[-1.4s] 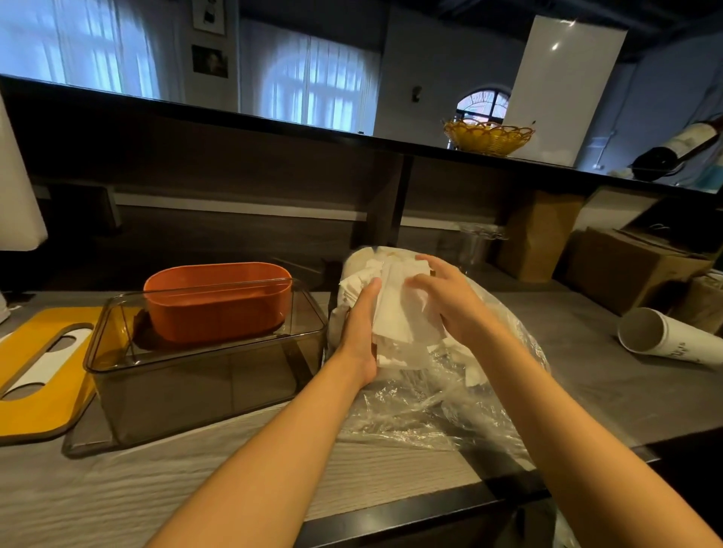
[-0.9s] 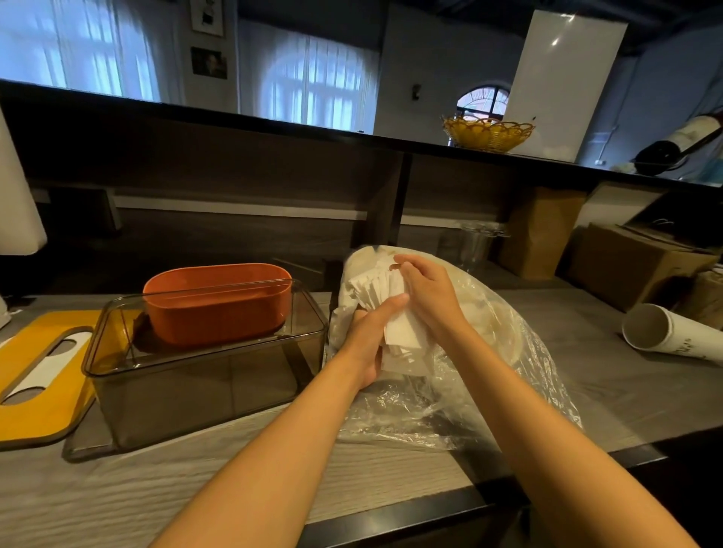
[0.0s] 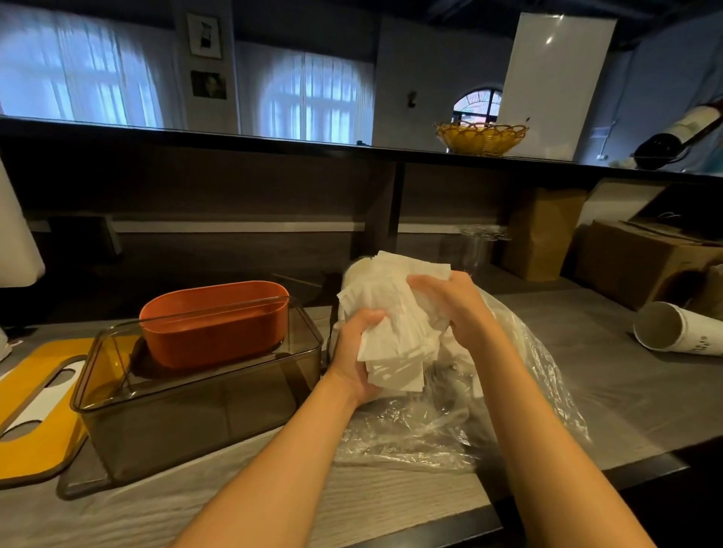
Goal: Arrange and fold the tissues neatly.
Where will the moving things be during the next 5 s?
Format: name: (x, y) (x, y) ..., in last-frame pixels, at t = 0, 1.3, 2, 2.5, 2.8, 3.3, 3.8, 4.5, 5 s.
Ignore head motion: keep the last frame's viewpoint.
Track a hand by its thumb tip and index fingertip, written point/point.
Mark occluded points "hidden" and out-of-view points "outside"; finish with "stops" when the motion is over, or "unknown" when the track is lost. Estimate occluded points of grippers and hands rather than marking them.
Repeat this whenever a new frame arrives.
left hand: (390, 317)/(404, 307) (396, 320)/(408, 309) (390, 308)/(396, 308) (362, 294)/(389, 297) (387, 304)/(402, 301) (381, 300)/(403, 304) (364, 292)/(399, 302) (388, 305)/(405, 310) (385, 305)/(403, 305)
right hand: (408, 274)/(418, 274) (425, 268)/(426, 273) (466, 223)/(463, 224) (397, 281)/(393, 284) (401, 282)/(391, 283) (424, 253)/(422, 268) (382, 287)/(383, 284) (398, 300)/(394, 285) (393, 303)/(397, 281)

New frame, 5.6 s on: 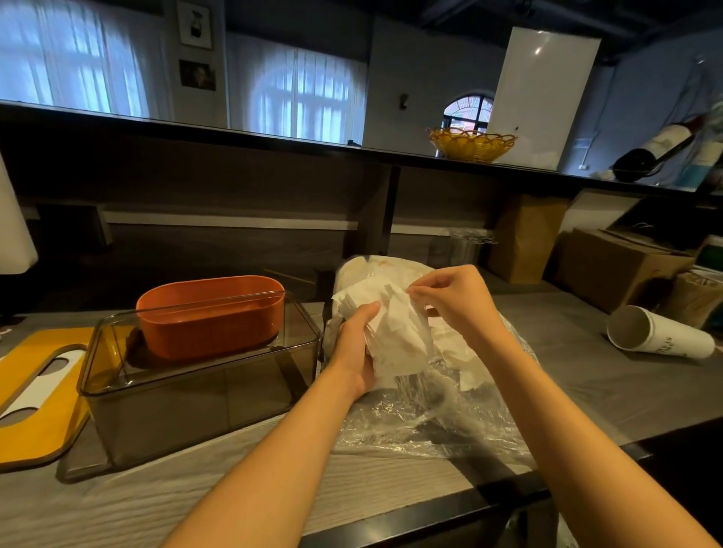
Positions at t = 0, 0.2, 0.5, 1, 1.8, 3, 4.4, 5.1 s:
left hand: (381, 305)/(398, 305) (382, 306)/(397, 309) (381, 303)/(397, 305) (391, 288)/(393, 303) (396, 312)/(398, 306) (377, 301)/(388, 300) (389, 310)/(401, 307) (373, 289)/(387, 298)
right hand: (407, 288)/(405, 287) (428, 250)/(427, 251) (412, 263)/(404, 259) (393, 287)/(387, 290) (382, 274)/(374, 264) (448, 257)/(434, 264) (455, 269)/(461, 266) (409, 280)/(406, 277)

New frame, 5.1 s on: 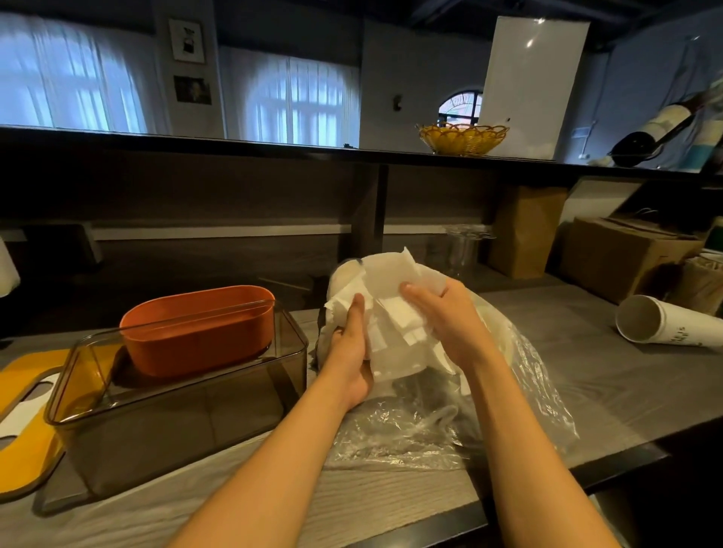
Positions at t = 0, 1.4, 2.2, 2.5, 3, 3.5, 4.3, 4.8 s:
left hand: (363, 293)/(380, 302) (368, 299)/(388, 300) (387, 310)/(392, 308) (384, 312)/(390, 309) (375, 303)/(386, 306) (370, 302)/(382, 305) (358, 292)/(386, 305) (375, 302)/(388, 308)
right hand: (400, 282)/(397, 279) (383, 257)/(383, 287) (394, 290)/(393, 298) (439, 280)/(439, 275) (455, 267)/(454, 262) (441, 186)/(443, 186) (385, 249)/(379, 246) (404, 219)/(403, 212)

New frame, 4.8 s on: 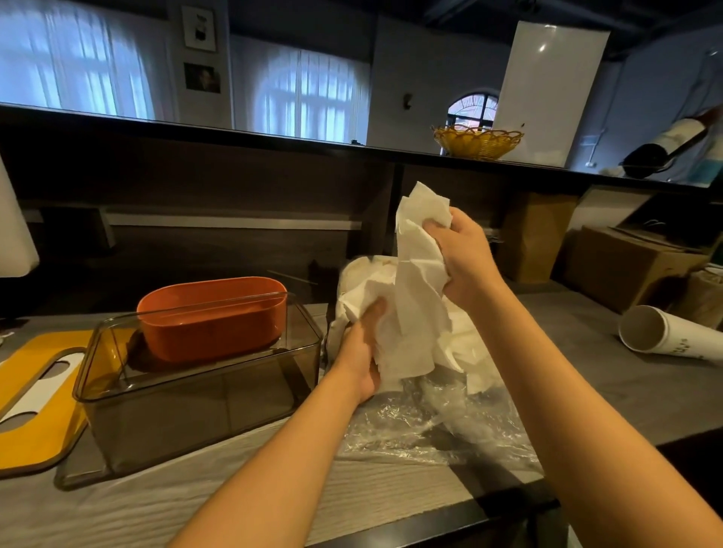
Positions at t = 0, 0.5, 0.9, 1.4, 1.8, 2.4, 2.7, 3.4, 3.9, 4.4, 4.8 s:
stack of white tissues: (400, 316) (401, 318) (397, 318) (398, 320) (396, 333) (399, 330) (398, 329) (401, 324) (399, 327) (402, 330) (393, 327)
left hand: (388, 299)/(398, 306) (377, 291)/(401, 299) (380, 295)/(404, 305) (371, 289)/(397, 302) (363, 291)/(401, 300) (369, 291)/(401, 303) (369, 289)/(396, 302) (368, 285)/(396, 302) (385, 300)/(403, 308) stops
right hand: (422, 219)/(421, 212) (394, 255)/(392, 255) (409, 240)/(418, 234) (396, 259)/(395, 254) (409, 300)/(399, 314) (434, 223)/(421, 228) (398, 256)/(391, 268) (396, 271)/(404, 298) (409, 295)/(410, 310) (408, 300)/(415, 308) (458, 240)/(450, 245)

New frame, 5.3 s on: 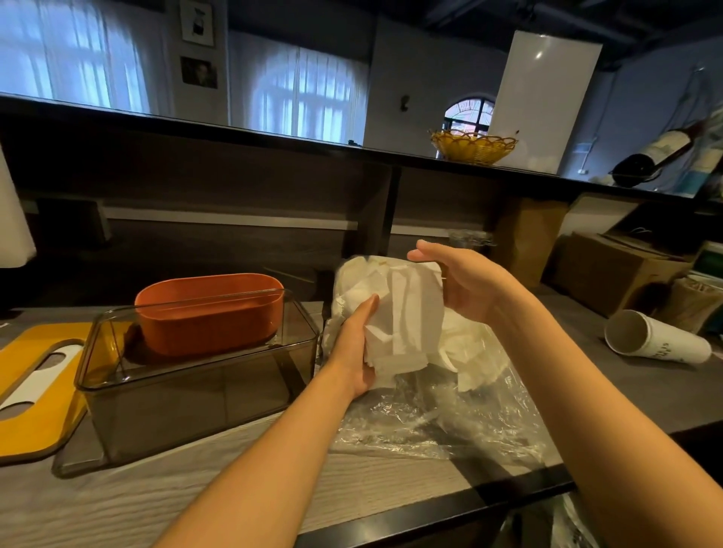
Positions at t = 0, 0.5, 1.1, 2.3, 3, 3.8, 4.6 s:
stack of white tissues: (393, 323) (397, 324) (391, 322) (375, 317) (363, 312) (375, 312) (379, 316)
left hand: (378, 298)/(394, 305) (378, 299)/(399, 310) (353, 284)/(391, 298) (372, 317)/(374, 301) (343, 288)/(366, 285) (364, 282)/(371, 298) (367, 296)/(381, 292)
right hand: (407, 247)/(402, 259) (413, 260)/(412, 257) (382, 259)/(378, 280) (471, 275)/(432, 289) (401, 323)/(397, 329) (400, 265)/(398, 260) (479, 271)/(466, 294)

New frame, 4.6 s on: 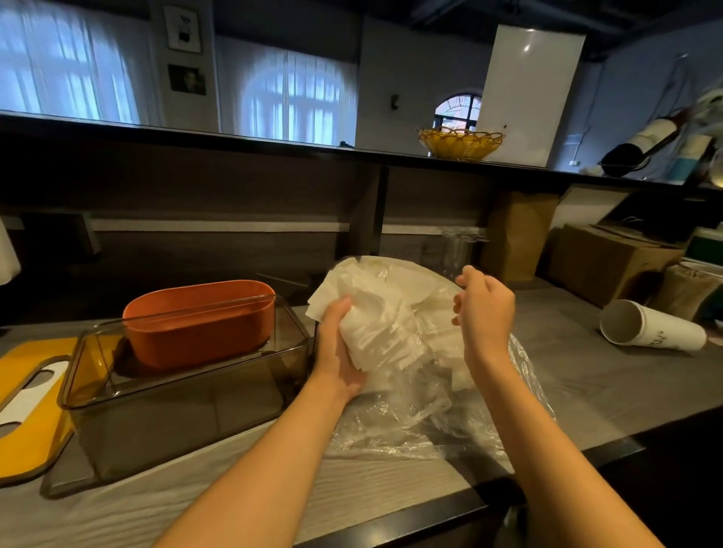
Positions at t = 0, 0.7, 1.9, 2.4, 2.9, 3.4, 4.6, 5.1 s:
stack of white tissues: (371, 319) (381, 317) (359, 361) (273, 415) (232, 403) (223, 418) (287, 444) (246, 487)
left hand: (358, 299)/(372, 294) (372, 293)/(384, 291) (378, 361)/(374, 347) (235, 482)/(301, 378) (217, 401)/(255, 359) (243, 433)/(274, 406) (236, 357)/(304, 368) (283, 466)/(309, 403)
right hand: (469, 268)/(458, 292) (461, 229)/(464, 230) (402, 288)/(361, 300) (345, 300)/(299, 331) (299, 336)/(269, 347) (296, 364)/(280, 378) (307, 354)/(289, 383) (256, 443)/(274, 330)

